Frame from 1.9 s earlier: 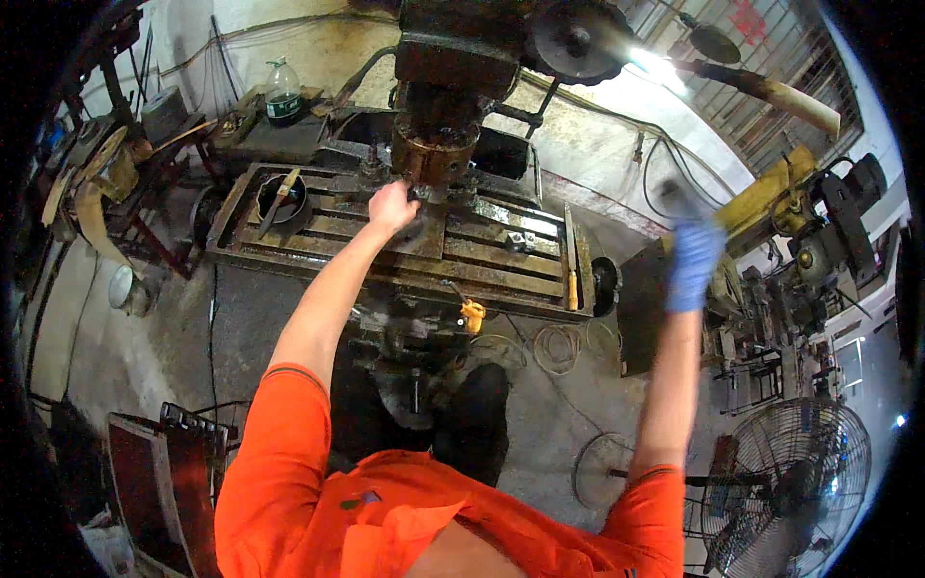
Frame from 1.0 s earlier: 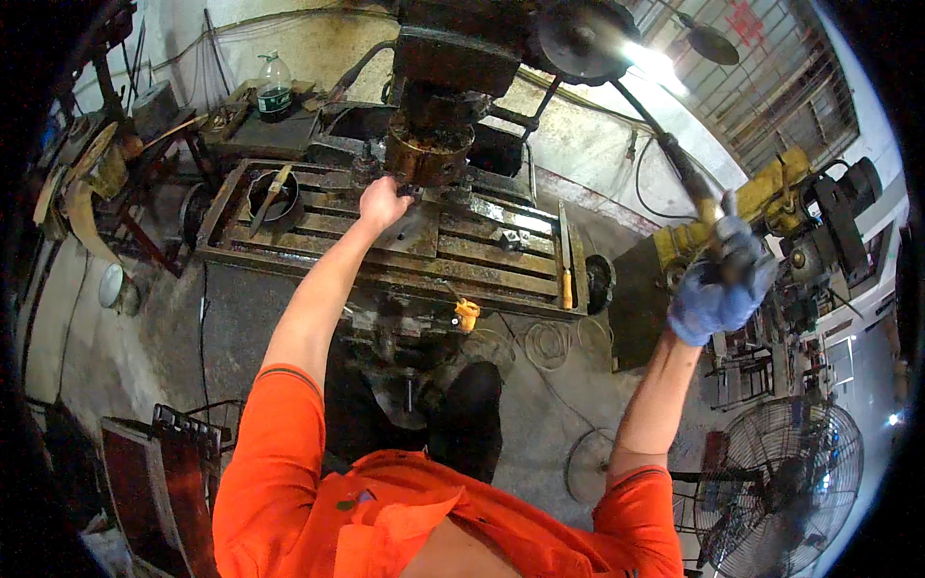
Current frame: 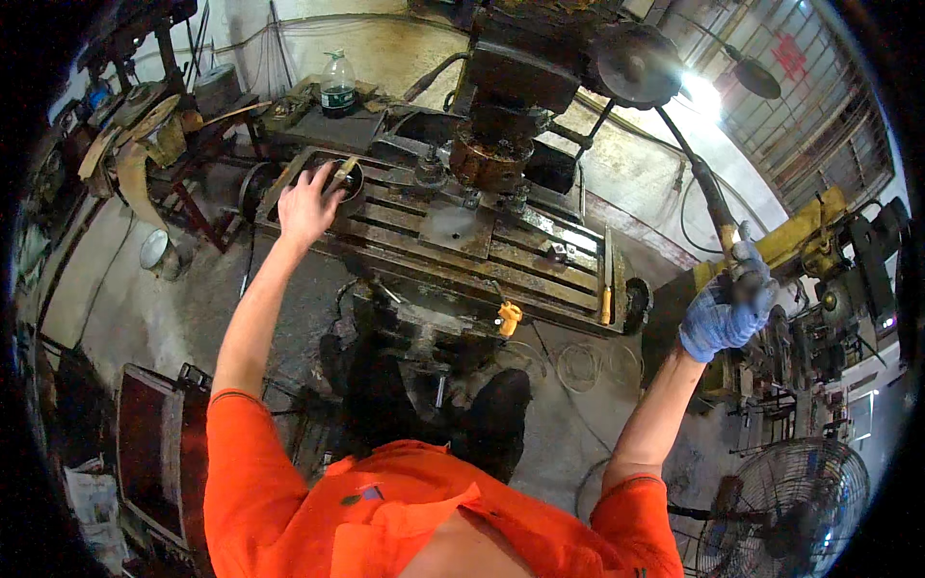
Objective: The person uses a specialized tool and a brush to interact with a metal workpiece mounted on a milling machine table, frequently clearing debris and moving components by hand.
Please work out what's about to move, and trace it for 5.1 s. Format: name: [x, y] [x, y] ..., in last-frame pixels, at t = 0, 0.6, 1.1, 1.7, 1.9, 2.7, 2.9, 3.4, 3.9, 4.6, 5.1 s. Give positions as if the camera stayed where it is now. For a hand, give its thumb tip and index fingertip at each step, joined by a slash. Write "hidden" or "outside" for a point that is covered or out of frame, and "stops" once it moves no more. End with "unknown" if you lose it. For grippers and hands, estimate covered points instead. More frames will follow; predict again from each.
long feed lever with taped handle: [713, 195] [707, 187] [701, 196] [686, 204] [684, 206] [713, 205] [721, 200] [757, 165] [765, 140] [774, 103] [774, 103]
wooden-handled brush: [337, 179] [430, 192] [445, 195] [452, 207] [456, 208] [457, 213] [459, 212] [464, 201] [422, 191] [336, 185] [336, 185]
yellow air blow gun: [509, 316] [509, 316] [509, 316] [509, 316] [509, 316] [509, 316] [509, 316] [509, 316] [509, 316] [505, 310] [493, 293]
left hand: [340, 192]/[332, 167] [412, 194]/[412, 191] [433, 199]/[433, 195] [425, 213]/[426, 209] [428, 216]/[428, 210] [432, 216]/[433, 214] [433, 214]/[434, 211] [438, 205]/[436, 201] [385, 196]/[384, 190] [304, 217]/[298, 199] [252, 294]/[248, 281]
right hand: [770, 286]/[741, 280] [770, 285]/[737, 279] [752, 293]/[727, 295] [728, 300]/[703, 279] [719, 303]/[692, 293] [752, 285]/[734, 260] [757, 272]/[751, 252] [803, 226]/[815, 212] unknown

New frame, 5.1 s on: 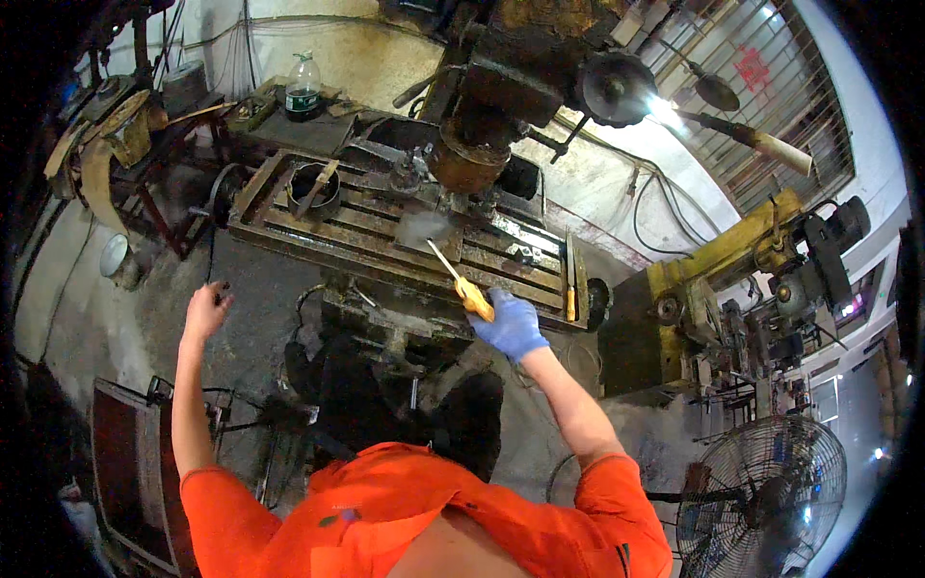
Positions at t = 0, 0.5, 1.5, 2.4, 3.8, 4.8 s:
yellow air blow gun: [471, 295] [459, 236] [408, 372] [421, 373] [462, 360] [477, 317]
small metal workpiece: hidden hidden hidden hidden [352, 307] [436, 211]
left hand: [228, 297]/[223, 283] [232, 313]/[227, 298] [134, 462]/[118, 446] [163, 520]/[159, 515] [350, 299]/[352, 291] [432, 221]/[433, 212]
right hand: [475, 310]/[493, 296] [464, 260]/[477, 261] [420, 399]/[431, 387] [429, 403]/[426, 387] [476, 382]/[485, 371] [514, 373]/[517, 369]

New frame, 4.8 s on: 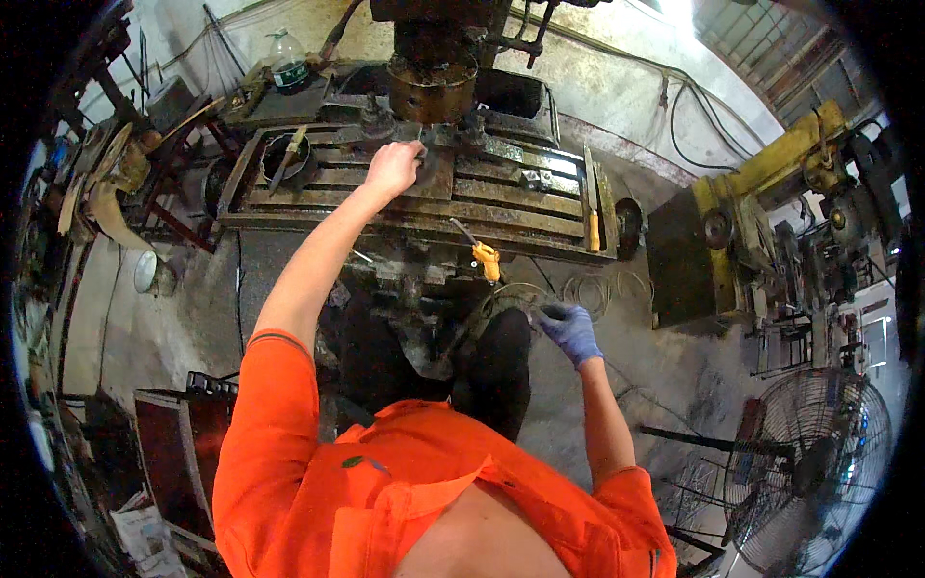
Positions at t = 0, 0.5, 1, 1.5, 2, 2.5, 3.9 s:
long feed lever with taped handle: outside outside outside outside [657, 53] [656, 79] [654, 100]
left hand: [418, 162]/[418, 152] [423, 157]/[421, 149] [419, 148]/[400, 136] [423, 148]/[407, 138] [420, 151]/[403, 146] [405, 154]/[400, 140] [185, 462]/[172, 455]
right hand: [535, 316]/[541, 310] [568, 300]/[573, 293] [723, 142]/[729, 116] unknown

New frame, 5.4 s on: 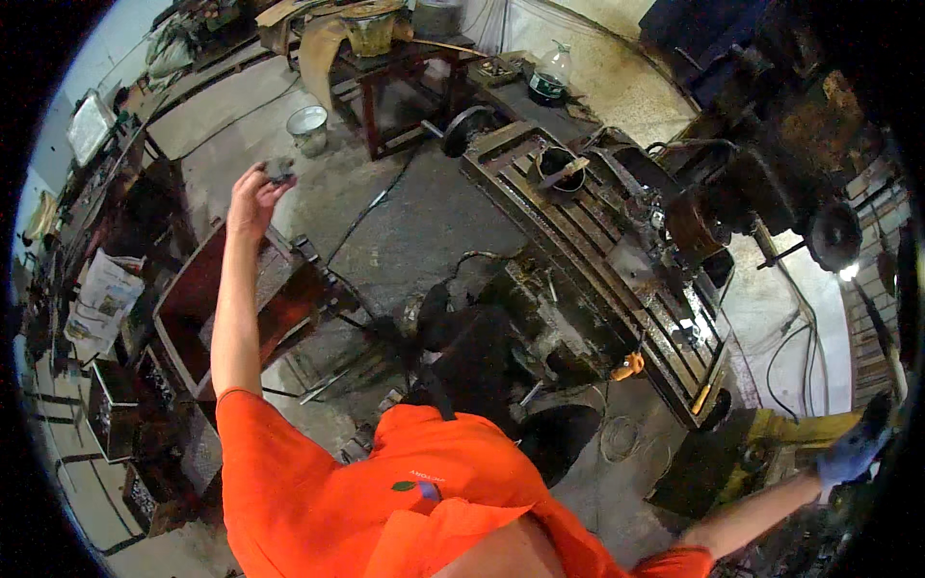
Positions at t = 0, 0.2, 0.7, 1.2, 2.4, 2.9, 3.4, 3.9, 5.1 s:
long feed lever with taped handle: hidden [891, 331] [891, 331] [891, 331] [891, 331] [891, 331] [891, 331] [839, 351] [834, 351]
yellow air blow gun: [630, 366] [630, 366] [629, 363] [661, 336] [693, 362] [629, 362] stops
small metal workpiece: [277, 171] [370, 155] [465, 192] [459, 234] [638, 252] [646, 249] [645, 241] [646, 241] hidden
left hand: [261, 173]/[269, 160] [354, 153]/[358, 144] [457, 174]/[457, 179] [464, 211]/[456, 217] [633, 254]/[639, 247] [639, 256]/[644, 249] [642, 250]/[643, 233] [643, 252]/[637, 237] [548, 190]/[556, 164]

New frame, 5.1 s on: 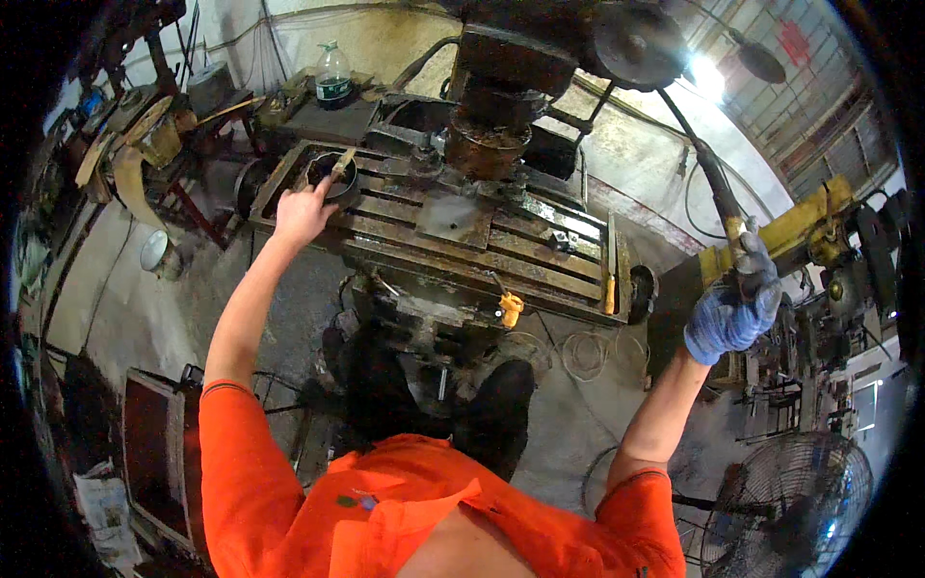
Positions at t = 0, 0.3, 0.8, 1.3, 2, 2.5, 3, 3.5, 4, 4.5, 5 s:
long feed lever with taped handle: [715, 176] [717, 185] [716, 184] [704, 195] [694, 200] [721, 203] [770, 201] [788, 154] [800, 105] stops
wooden-handled brush: [334, 175] [399, 187] [450, 183] [461, 208] [460, 205] [456, 204] [459, 200] [451, 187] [348, 156] [333, 178] [333, 178]
yellow air blow gun: [510, 308] [510, 308] [510, 308] [510, 308] [510, 308] [510, 308] [510, 308] [510, 308] [510, 308] [511, 304] [493, 276]
left hand: [330, 203]/[324, 175] [371, 191]/[371, 185] [436, 188]/[436, 182] [433, 208]/[435, 203] [434, 214]/[435, 205] [431, 211]/[433, 203] [433, 206]/[435, 198] [432, 192]/[431, 187] [329, 179]/[327, 167] [304, 212]/[297, 196] [257, 292]/[259, 274]
right hand: [770, 286]/[745, 258] [768, 291]/[746, 261] [769, 293]/[742, 268] [747, 296]/[723, 269] [725, 298]/[702, 275] [739, 284]/[738, 255] [784, 280]/[805, 246] [839, 152]/[854, 137] [628, 293]/[638, 275] [495, 314]/[501, 312] [498, 299]/[520, 296]

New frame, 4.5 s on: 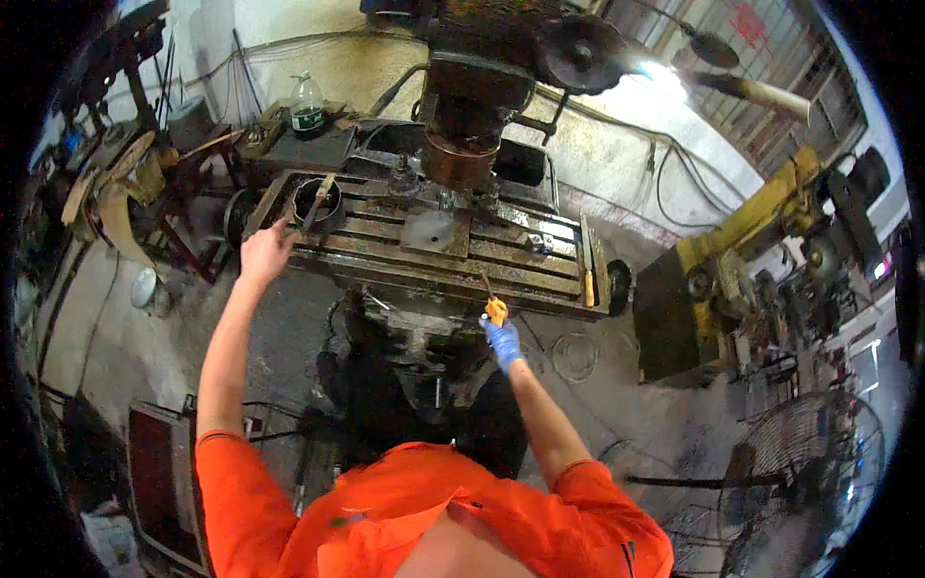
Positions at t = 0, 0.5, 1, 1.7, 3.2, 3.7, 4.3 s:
yellow air blow gun: [496, 309] [474, 281] [466, 242] [388, 381] [405, 384] [411, 361] [502, 279]
small metal workpiece: hidden hidden hidden hidden [152, 465] [275, 285] [394, 245]
left hand: [292, 238]/[284, 223] [251, 320]/[251, 303] [271, 339]/[271, 325] [307, 327]/[320, 326] [154, 472]/[150, 460] [258, 299]/[270, 280] [391, 256]/[393, 233]
right hand: [481, 321]/[486, 318] [482, 303]/[502, 298] [472, 265]/[485, 264] [397, 398]/[422, 392] [415, 408]/[417, 390] [414, 387]/[422, 368] [489, 302]/[494, 294]

